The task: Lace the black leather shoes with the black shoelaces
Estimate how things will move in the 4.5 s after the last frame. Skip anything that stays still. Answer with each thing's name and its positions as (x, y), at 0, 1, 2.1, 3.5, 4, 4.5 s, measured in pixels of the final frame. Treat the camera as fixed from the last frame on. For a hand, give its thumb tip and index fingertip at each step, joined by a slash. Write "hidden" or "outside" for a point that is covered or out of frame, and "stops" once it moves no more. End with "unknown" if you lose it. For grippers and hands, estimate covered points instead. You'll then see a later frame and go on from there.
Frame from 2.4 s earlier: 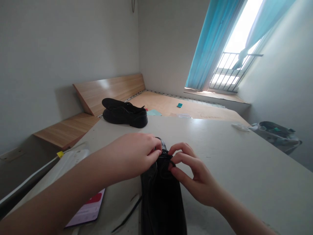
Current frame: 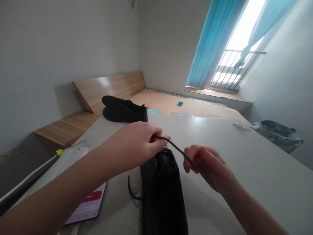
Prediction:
black shoelace: (169, 144) (162, 145) (167, 135) (161, 120) (163, 112) (156, 126)
right hand: (197, 144)/(188, 165) (176, 122)/(185, 135) (164, 117)/(173, 126) (165, 122)/(175, 138) (181, 122)/(168, 144) (157, 137)/(158, 139)

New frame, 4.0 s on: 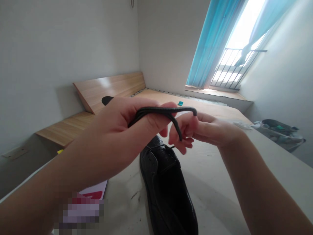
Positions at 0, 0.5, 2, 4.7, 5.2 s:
black leather shoe: (167, 186) (167, 186) (167, 186) (172, 193) (170, 190)
black shoelace: (161, 112) (156, 126) (176, 129) hidden (202, 160)
left hand: (169, 111)/(171, 129) (169, 127)/(165, 143) unknown
right hand: (179, 122)/(167, 144) (157, 137)/(158, 140) (179, 110)/(190, 129) unknown

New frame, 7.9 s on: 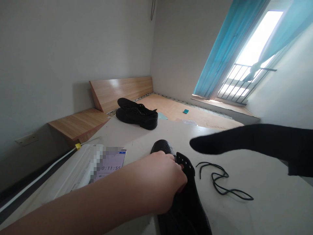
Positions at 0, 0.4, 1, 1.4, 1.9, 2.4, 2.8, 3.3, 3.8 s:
black leather shoe: hidden hidden (181, 203) (184, 203) (183, 195) (186, 150) (206, 136) (195, 188) (192, 190)
black insole: hidden (187, 178) (186, 177) (187, 178) (183, 173) (190, 140) (211, 129) hidden hidden

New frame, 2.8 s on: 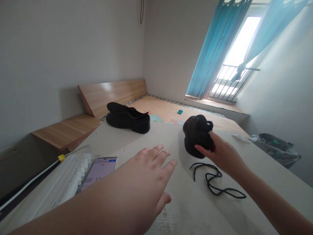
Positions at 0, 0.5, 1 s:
black leather shoe: (198, 137) (185, 195) (183, 197)
left hand: (171, 196)/(174, 164) (167, 183)/(176, 163) (185, 210)/(177, 190)

